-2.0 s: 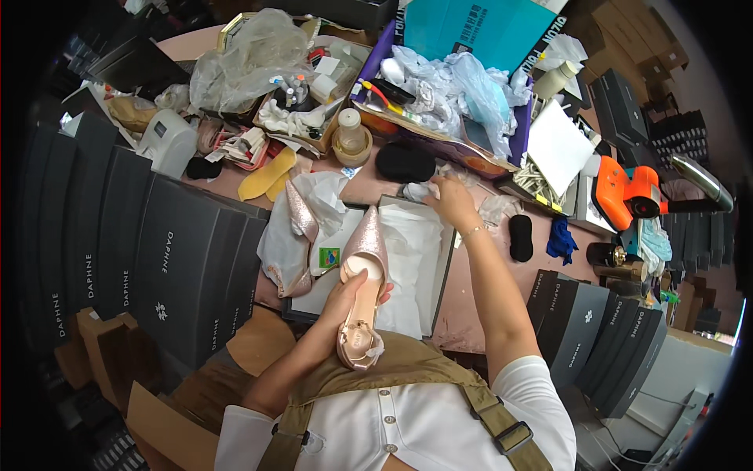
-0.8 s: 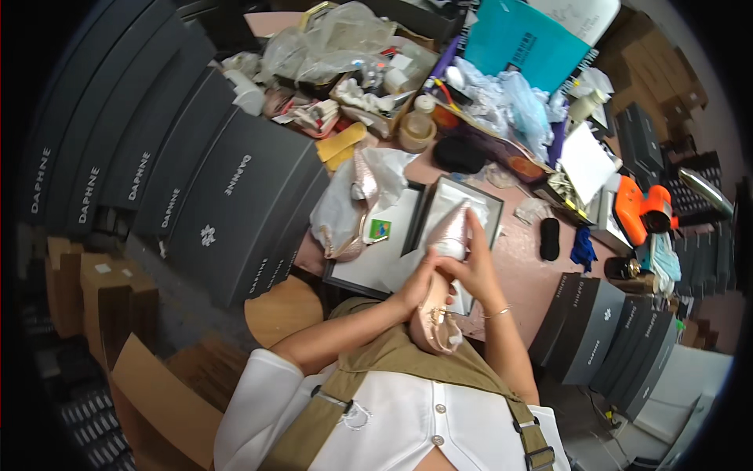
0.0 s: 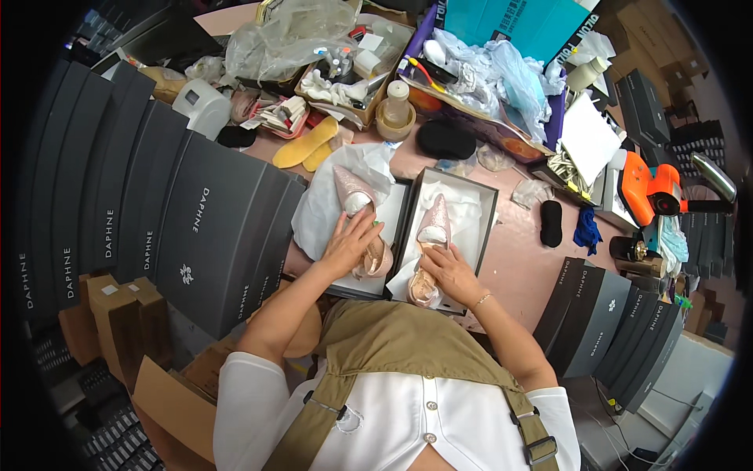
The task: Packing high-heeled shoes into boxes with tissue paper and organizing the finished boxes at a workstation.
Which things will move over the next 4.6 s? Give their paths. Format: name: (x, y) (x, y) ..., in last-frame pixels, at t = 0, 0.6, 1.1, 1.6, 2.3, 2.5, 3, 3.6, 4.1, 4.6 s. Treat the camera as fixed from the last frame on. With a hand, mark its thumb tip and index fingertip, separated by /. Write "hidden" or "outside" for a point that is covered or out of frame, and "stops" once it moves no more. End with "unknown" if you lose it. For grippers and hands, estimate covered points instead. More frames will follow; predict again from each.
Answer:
pink glitter high-heeled shoe: (431, 247) (461, 235) (447, 265) (458, 266) (458, 266) (458, 266) (458, 266) (446, 238) (455, 274) (459, 288)
pink glitter high-heeled shoe: (361, 220) (398, 233) (393, 252) (415, 237) (419, 260) (431, 237) (360, 238) (367, 231) stops
black oval sponge: (551, 224) (551, 224) (551, 224) (547, 213) (460, 222) (420, 281) (464, 244) (485, 259) (508, 253) (489, 230)
left hand: (362, 246)/(379, 227) (392, 273)/(402, 256) (388, 271)/(398, 261) (427, 260)/(418, 242) (431, 268)/(432, 251) (410, 274)/(415, 249) (373, 235)/(362, 222) (452, 246)/(446, 233) (452, 242)/(463, 238) (459, 262)/(467, 257)
right hand: (432, 275)/(421, 262) (454, 278)/(451, 267) (443, 286)/(440, 278) (542, 223)/(555, 213) (484, 246)/(471, 230) (445, 301)/(421, 292) (471, 255)/(473, 231) (489, 263)/(489, 247) (516, 265)/(515, 246) (503, 247)/(491, 233)

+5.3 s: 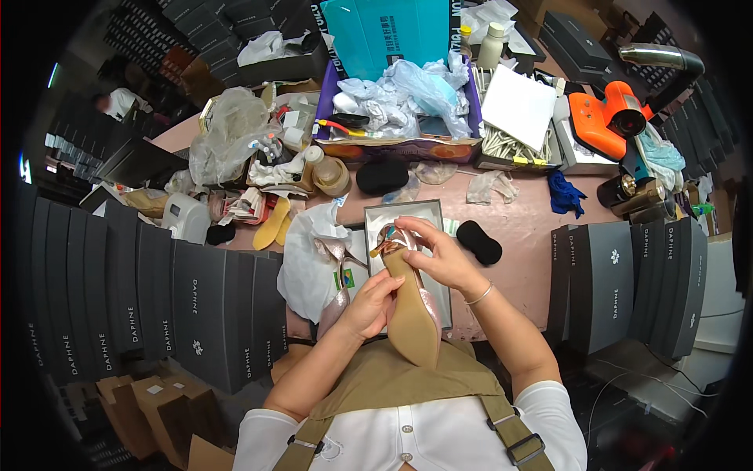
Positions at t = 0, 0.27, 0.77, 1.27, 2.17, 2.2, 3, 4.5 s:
pink glitter high-heeled shoe: (408, 294) (413, 297) (423, 307) (419, 309) (380, 290) (376, 291) (351, 311) (369, 333)
left hand: (399, 276)/(410, 270) (403, 272)/(414, 268) (410, 286)/(419, 276) (423, 304)/(424, 288) (363, 262)/(382, 249) (357, 260)/(377, 247) (338, 271)/(354, 265) (382, 291)/(399, 299)
right hand: (407, 253)/(398, 224) (407, 246)/(398, 227) (403, 255)/(392, 243) (398, 273)/(385, 245) (406, 280)/(396, 239) (405, 290)/(395, 248) (379, 344)/(376, 300) (407, 292)/(411, 255)

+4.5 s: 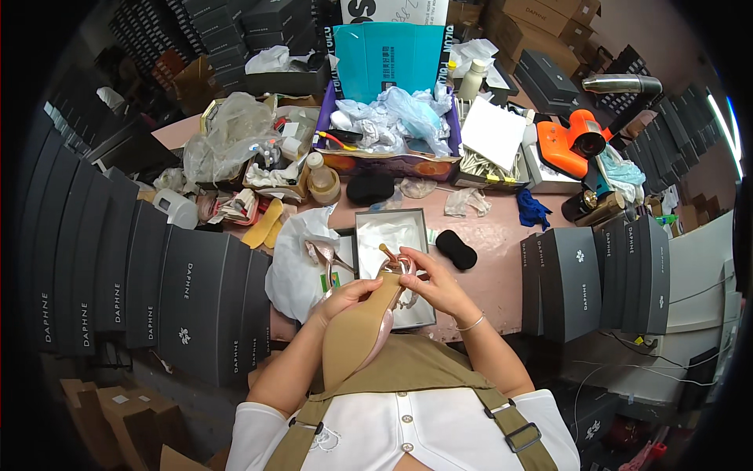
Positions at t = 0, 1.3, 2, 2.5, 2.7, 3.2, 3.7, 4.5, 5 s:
pink glitter high-heeled shoe: (368, 316) (414, 288) (398, 270) (341, 197) (356, 224) (371, 233) (387, 278) (340, 226) (390, 263)
black oval sponge: (455, 250) (455, 250) (455, 250) (455, 250) (455, 250) (455, 250) (455, 250) (445, 226) (462, 260)
left hand: (378, 279)/(393, 288) (400, 259)/(413, 258) (397, 276)/(409, 268) (324, 203)/(349, 188) (316, 215)/(344, 202) (371, 261)/(386, 244) (389, 266)/(393, 254) (350, 231)/(353, 218) (364, 229)/(383, 223)
right hand: (402, 279)/(403, 250) (410, 240)/(400, 213) (406, 260)/(396, 217) (425, 253)/(417, 231) (427, 261)/(420, 242) (398, 271)/(428, 184) (452, 231)/(464, 208) (458, 237)/(449, 223) (433, 229)/(418, 229)

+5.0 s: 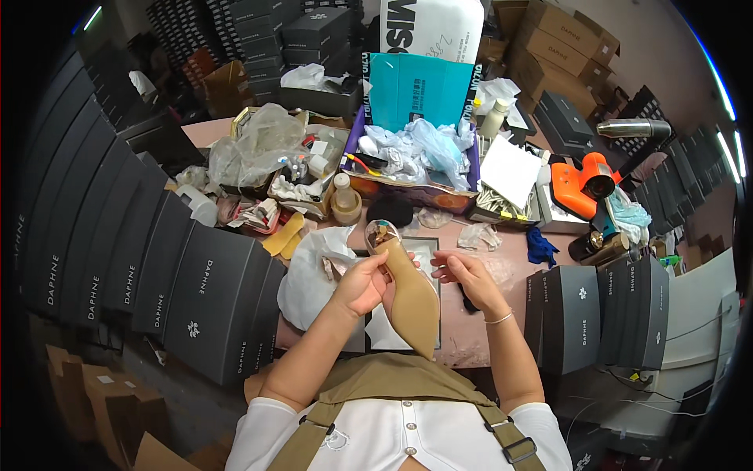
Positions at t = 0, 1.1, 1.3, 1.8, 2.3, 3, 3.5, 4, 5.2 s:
pink glitter high-heeled shoe: (405, 286) (526, 297) (509, 307) stops
pink glitter high-heeled shoe: (332, 271) (345, 283) (338, 288) (363, 317) (377, 316) (410, 316) (414, 306) (430, 406) hidden
white paper stuffing wad: hidden (518, 279) (507, 297) stops
white shoe dust bag: (308, 274) (308, 274) (308, 274) (308, 274) (308, 274) (306, 261) (316, 313) (347, 323) outside
left hand: (386, 251)/(404, 247) (361, 304)/(353, 284) (344, 323)/(336, 304) (334, 339)/(349, 318) (348, 345)/(361, 324) (339, 242)/(333, 238) (305, 338)/(304, 327) (348, 303)/(348, 288) outside
right hand: (450, 258)/(435, 256) (524, 340)/(536, 320) (512, 339)/(522, 331) (427, 264)/(404, 264) (428, 267)/(399, 274) (439, 324)/(428, 317) (421, 345)/(411, 317) (491, 425)/(460, 405) outside

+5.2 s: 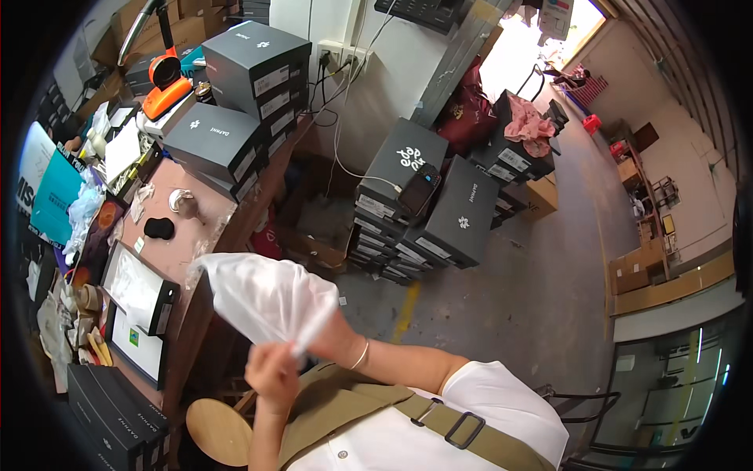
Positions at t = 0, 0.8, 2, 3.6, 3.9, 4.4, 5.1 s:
white shoe dust bag: (268, 300) (122, 349) (122, 278) (135, 284) stops
white shoe dust bag: hidden hidden (81, 312) (305, 380) (298, 422) (339, 417) (434, 360)
left hand: (285, 350)/(288, 343) (114, 375)/(123, 359) (70, 321)/(68, 319) (273, 411)/(273, 402) (259, 408)/(261, 405) (314, 428)/(333, 412) (409, 383)/(404, 370)
right hand: (309, 284)/(280, 274) (160, 385)/(143, 371) (122, 293)/(130, 295) (301, 385)/(279, 378) (301, 419)/(293, 400) (324, 423)/(319, 410) (424, 377)/(418, 364)

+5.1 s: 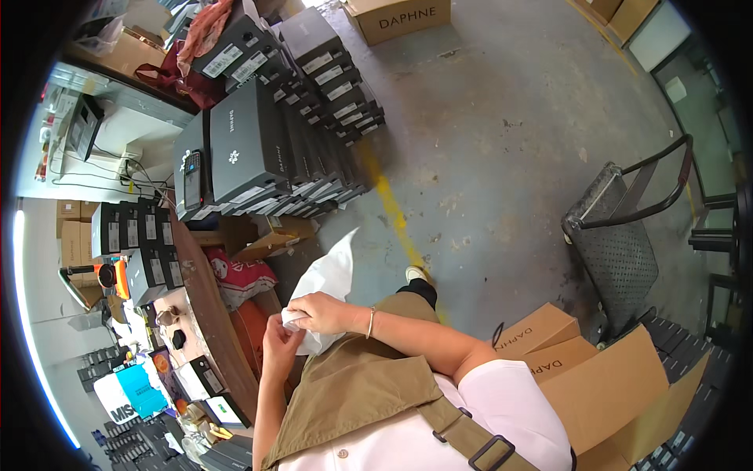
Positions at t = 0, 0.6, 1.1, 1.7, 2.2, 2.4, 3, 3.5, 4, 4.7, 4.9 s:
white shoe dust bag: (321, 291) (312, 303) (299, 333) (327, 359) (352, 378) (354, 387) stops
left hand: (303, 332)/(295, 321) (285, 331)/(291, 325) (268, 361)/(271, 352) (296, 379)/(297, 375) (322, 393)/(323, 387) (329, 398)/(330, 393) (331, 400)/(333, 394) stops
right hand: (300, 323)/(292, 312) (313, 328)/(300, 317) (293, 360)/(286, 357) (309, 383)/(305, 378) (357, 395)/(354, 391) (368, 397)/(364, 392) (371, 401)/(366, 397) unknown

